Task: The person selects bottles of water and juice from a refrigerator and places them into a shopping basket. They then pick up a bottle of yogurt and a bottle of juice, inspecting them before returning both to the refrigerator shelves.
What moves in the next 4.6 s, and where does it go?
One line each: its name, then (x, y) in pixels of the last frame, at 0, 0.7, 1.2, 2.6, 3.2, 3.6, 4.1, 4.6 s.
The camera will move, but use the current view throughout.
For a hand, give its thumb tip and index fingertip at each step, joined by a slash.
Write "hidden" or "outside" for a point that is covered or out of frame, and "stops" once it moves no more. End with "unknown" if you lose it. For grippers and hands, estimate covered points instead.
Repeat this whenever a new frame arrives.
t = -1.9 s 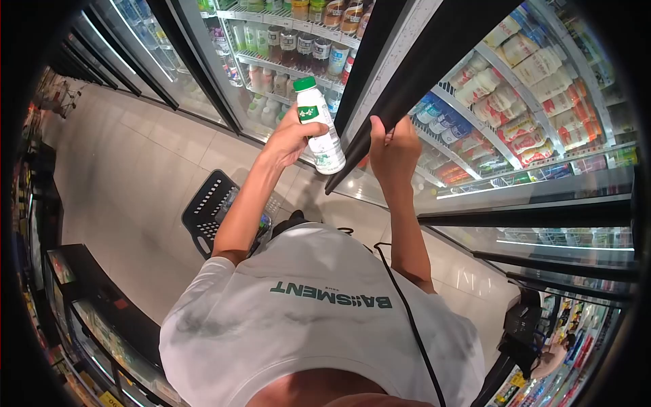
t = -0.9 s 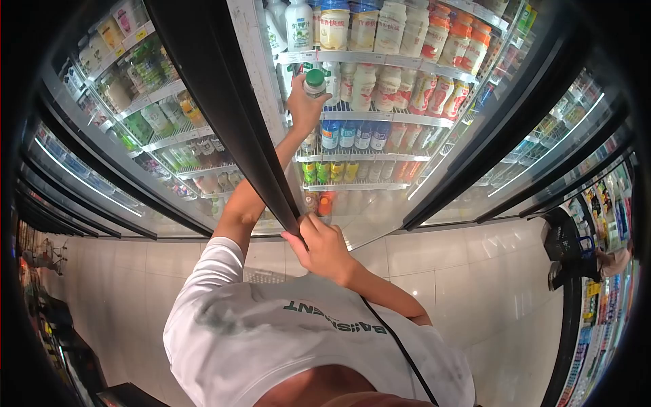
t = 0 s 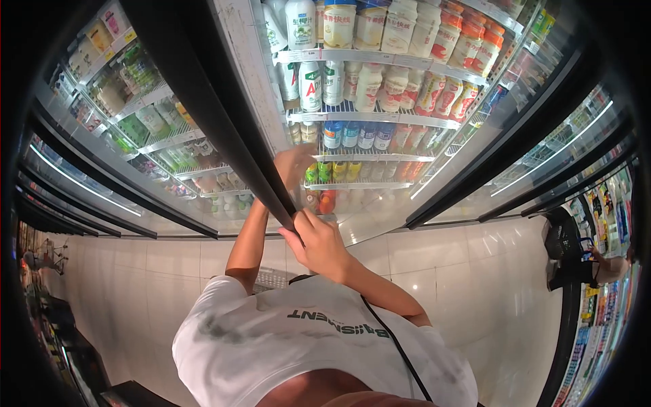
black-framed glass refrigerator door: (356, 117) (369, 160) stops
dark plastic shopping basket: (271, 280) (271, 280) (271, 280) (271, 280) (271, 280) (227, 335) (222, 331) (198, 311)
right hand: (284, 233)/(296, 224) (451, 171)/(441, 151) unknown

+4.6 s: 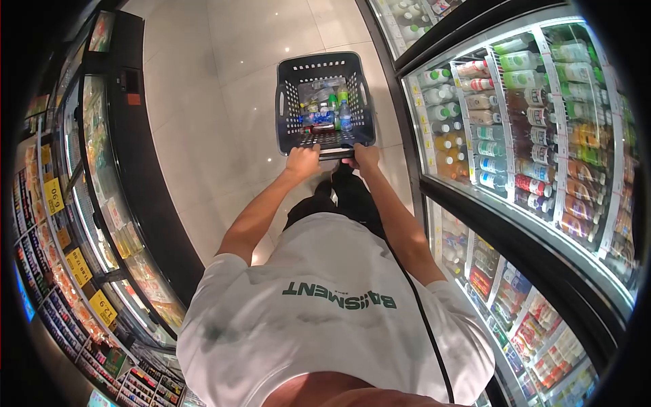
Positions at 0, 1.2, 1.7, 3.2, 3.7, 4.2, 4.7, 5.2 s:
dark plastic shopping basket: (324, 105) (288, 71) (295, 63) (288, 77) (283, 70) (286, 61) stops
blue drink bottle: (319, 118) (319, 118) (319, 118) (319, 118) (319, 118) (319, 118) (298, 123) (319, 136)
left hand: (315, 159)/(314, 152) (242, 107)/(246, 96) (236, 95)/(235, 90) (242, 110)/(244, 111) (243, 98)/(243, 96) (237, 93)/(238, 86) (231, 100)/(239, 95) (232, 97)/(239, 93)
right hand: (356, 143)/(353, 149) (305, 92)/(314, 104) (312, 94)/(316, 97) (260, 130)/(262, 128) (262, 117)/(263, 113) (291, 86)/(297, 87) (290, 97)/(298, 89) (306, 106)/(313, 104)

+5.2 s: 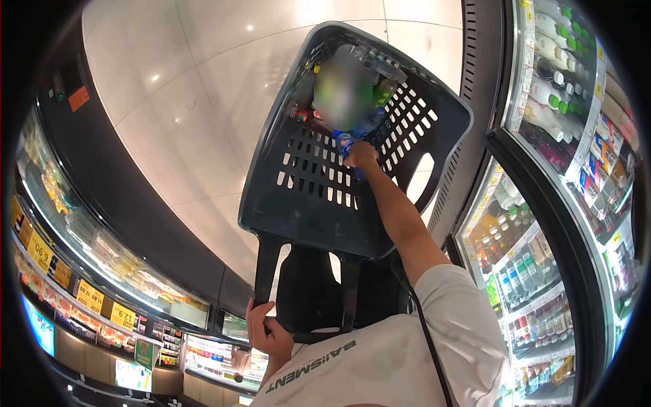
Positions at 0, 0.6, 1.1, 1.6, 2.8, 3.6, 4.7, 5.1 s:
dark plastic shopping basket: (351, 140) (362, 145) (367, 178) (370, 224) (346, 207) (342, 155) (349, 157) (334, 184)
blue drink bottle: (349, 149) (327, 123) (310, 89) stops
green tea bottle with green cap: hidden hidden (331, 92) (331, 92) (331, 92) (331, 92) (342, 122) (426, 280)
left hand: (262, 318)/(271, 307) (263, 318)/(272, 306) (274, 325)/(281, 316) (287, 331)/(292, 325) (282, 324)/(284, 318) (271, 322)/(274, 312) (269, 321)/(272, 313) (226, 298)/(226, 289)
right hand: (350, 162)/(359, 151) (319, 133)/(339, 127) (328, 192)/(336, 184) (327, 345)/(334, 330) (316, 332)/(322, 324) (343, 115)/(354, 98) (339, 133)/(357, 139) (430, 320)/(404, 299)

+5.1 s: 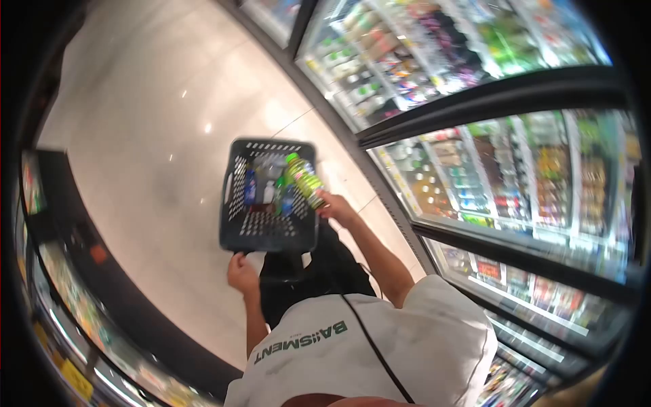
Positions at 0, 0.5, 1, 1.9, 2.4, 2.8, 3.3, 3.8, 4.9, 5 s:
green tea bottle with green cap: (306, 182) (350, 216) (415, 246) (464, 110) (504, 100) (578, 140) (603, 163) (596, 156) (591, 154) (591, 154)
black-framed glass refrigerator door: (498, 173) (498, 173) (498, 173) (524, 160) (520, 156) (519, 142) (526, 132) (534, 131) (549, 154) (555, 151)
left hand: (240, 260)/(238, 254) (207, 259)/(204, 255) (416, 259)/(407, 230) (487, 105)/(477, 95) (518, 117)/(518, 86) (581, 165)/(591, 138) (602, 177)/(613, 158) (594, 174)/(600, 148) (584, 172)/(592, 173) (586, 172)/(592, 173)
right hand: (319, 190)/(314, 203) (371, 235)/(358, 243) (432, 271)/(422, 260) (534, 108)/(536, 116) (530, 158)/(532, 165) (529, 191)/(530, 191) (528, 188)/(527, 190) (531, 182)/(528, 186) (530, 172)/(536, 177) (528, 169)/(534, 173)

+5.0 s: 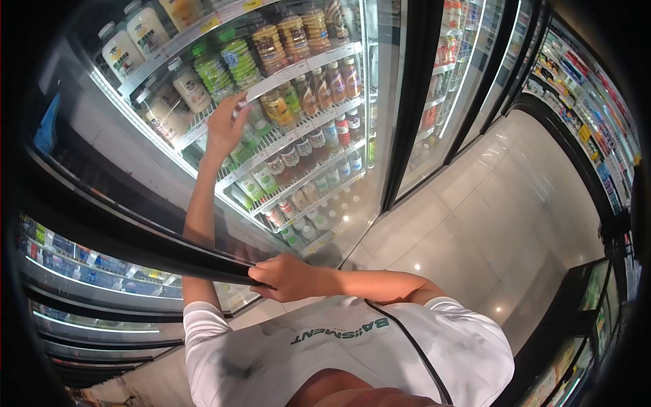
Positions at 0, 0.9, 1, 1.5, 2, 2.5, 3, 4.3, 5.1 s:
dark plastic shopping basket: (321, 351) (321, 351) (321, 351) (337, 359) (336, 366) (342, 369) (343, 372) (328, 375) (329, 378)
black-framed glass refrigerator door: (249, 142) (305, 147) stops
juice bottle with green label and white cap: hidden hidden hidden hidden hidden (338, 360) (338, 360) (317, 346) (322, 338)
left hand: (248, 108)/(245, 92) (282, 353)/(283, 352) (296, 356)/(297, 356) (363, 403)/(353, 402) (384, 405)/(381, 403) (392, 385)/(389, 385) (391, 387)/(385, 389) (355, 403)/(355, 404) outside
right hand: (256, 290)/(259, 278) (364, 241)/(360, 239) (379, 241)/(380, 241) (426, 254)/(430, 253) (407, 283)/(410, 281) (405, 362)/(400, 361) (389, 364)/(383, 359) (323, 353)/(322, 350) (321, 345)/(320, 345)

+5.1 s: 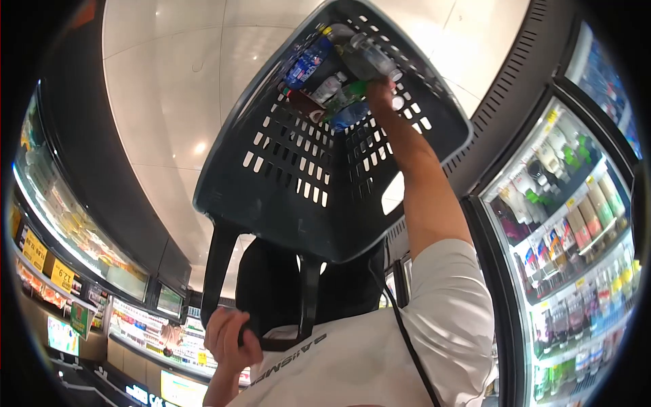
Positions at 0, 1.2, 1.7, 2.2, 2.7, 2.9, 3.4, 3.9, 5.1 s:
dark plastic shopping basket: (328, 132) (325, 170) (332, 177) stops
juice bottle with green label and white cap: (378, 86) (356, 402) (336, 399) outside outside outside outside (396, 406) outside
left hand: (245, 328)/(240, 315) (283, 371)/(293, 378) outside outside outside outside outside outside outside
right hand: (376, 92)/(378, 88) outside outside outside outside outside outside outside outside

